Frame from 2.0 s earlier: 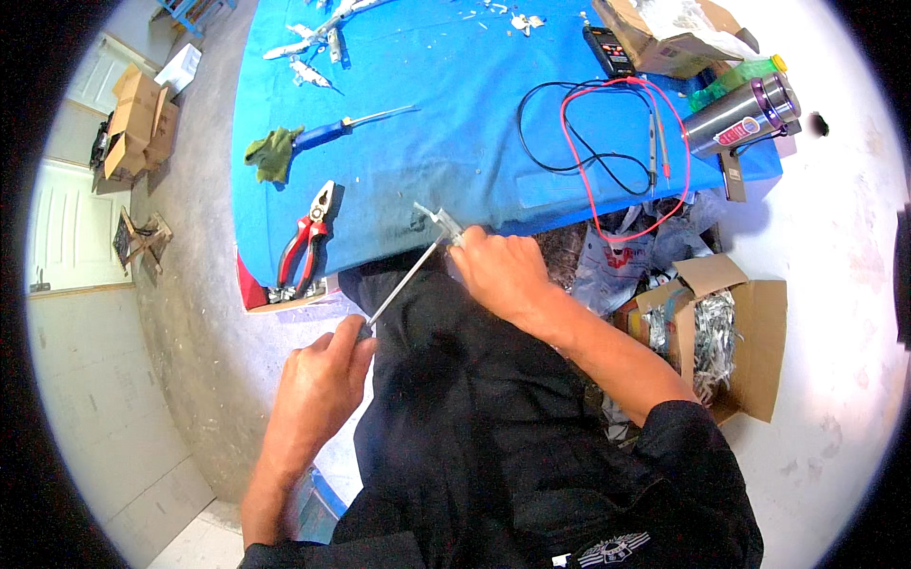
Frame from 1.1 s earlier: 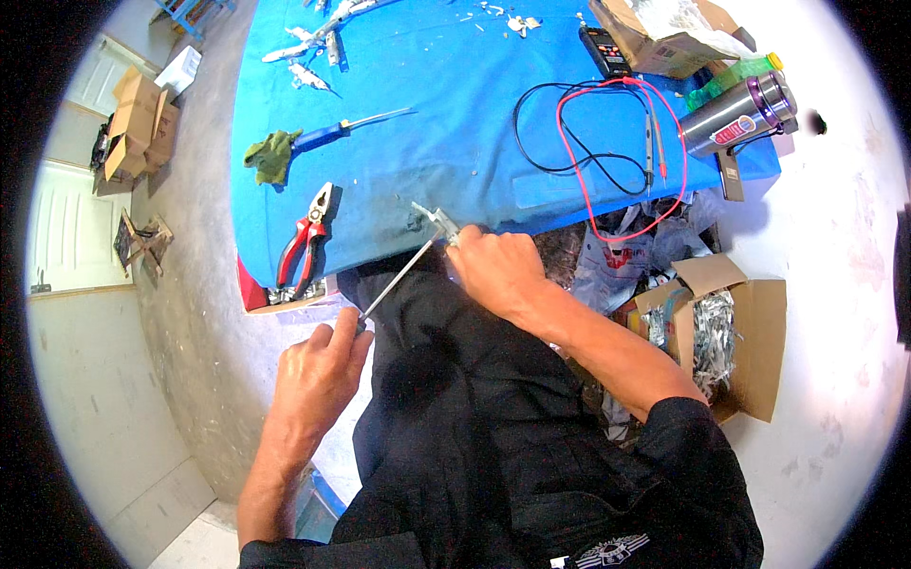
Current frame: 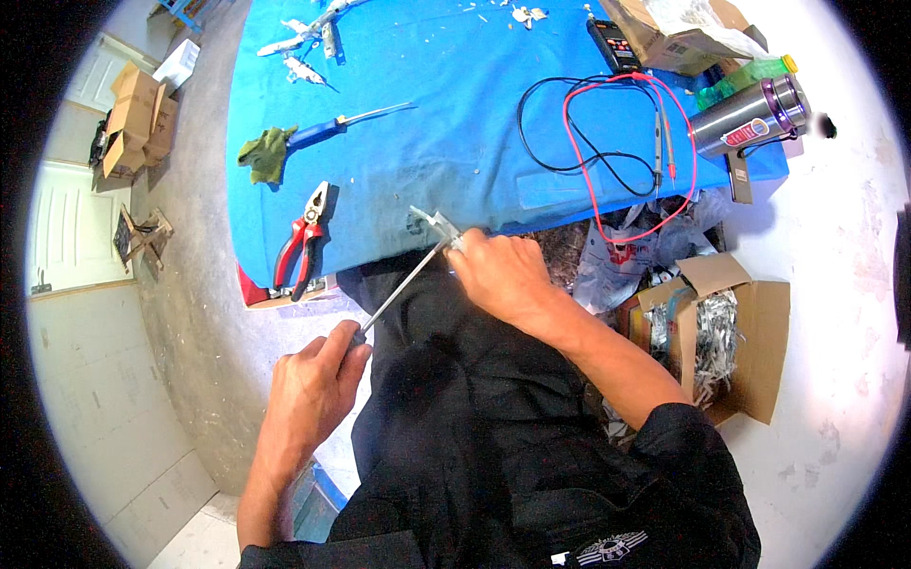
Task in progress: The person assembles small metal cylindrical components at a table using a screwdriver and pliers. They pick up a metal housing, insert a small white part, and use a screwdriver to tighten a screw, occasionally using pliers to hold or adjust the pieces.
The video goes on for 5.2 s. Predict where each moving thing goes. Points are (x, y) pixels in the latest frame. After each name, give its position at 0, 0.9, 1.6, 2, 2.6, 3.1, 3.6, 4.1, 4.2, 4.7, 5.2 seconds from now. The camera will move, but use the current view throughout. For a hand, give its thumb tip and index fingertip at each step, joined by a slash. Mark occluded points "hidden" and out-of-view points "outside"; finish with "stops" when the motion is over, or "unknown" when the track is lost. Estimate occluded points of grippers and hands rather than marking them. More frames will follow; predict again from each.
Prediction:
long screwdriver with dark teal handle: (379, 313) (383, 319) (398, 320) (406, 341) (381, 351) (423, 368) (423, 362) (427, 356) (428, 357) (432, 349) (430, 334)
metal cylindrical component with white insert: (450, 233) (451, 228) (453, 222) (465, 254) (514, 248) (516, 248) (505, 258) (502, 261) (501, 262) (493, 250) (479, 242)
left hand: (363, 352)/(353, 332) (366, 343)/(371, 344) (374, 335)/(400, 348) (382, 368)/(397, 367) (361, 392)/(362, 378) (404, 408)/(404, 391) (406, 399)/(409, 386) (413, 393)/(412, 377) (419, 394)/(417, 378) (419, 383)/(418, 368) (418, 367)/(425, 358)
right hand: (449, 255)/(476, 258) (449, 252)/(475, 252) (450, 247)/(475, 249) (459, 274)/(472, 268) (523, 245)/(497, 233) (515, 258)/(517, 234) (502, 268)/(513, 243) (495, 270)/(502, 246) (495, 270)/(500, 247) (487, 258)/(495, 238) (475, 251)/(479, 232)

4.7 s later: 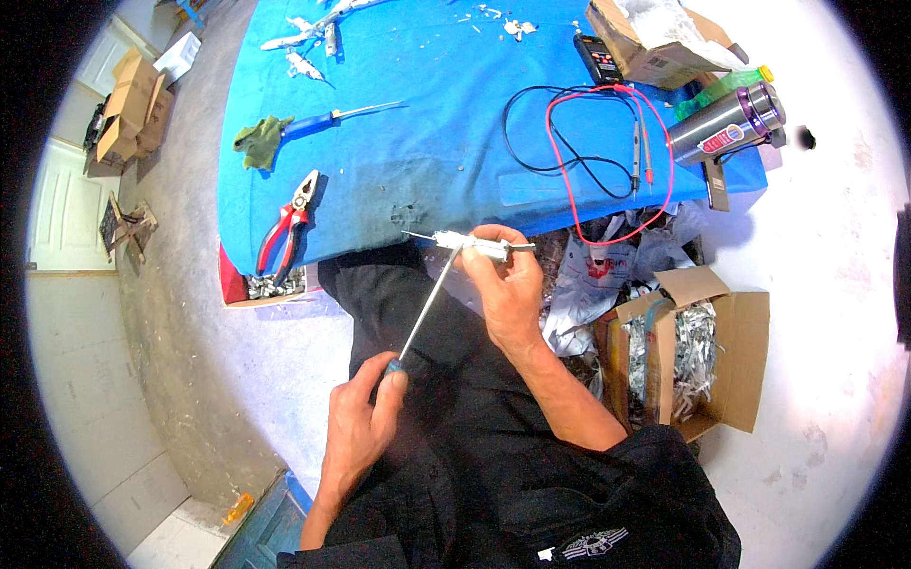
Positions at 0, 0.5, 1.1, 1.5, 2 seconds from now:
long screwdriver with dark teal handle: (410, 341) (408, 328) (397, 322) (387, 320) (363, 303)
left hand: (395, 375)/(395, 361) (395, 359)/(402, 353) (391, 356)/(385, 339) (371, 346)/(373, 341) (342, 325)/(341, 328)

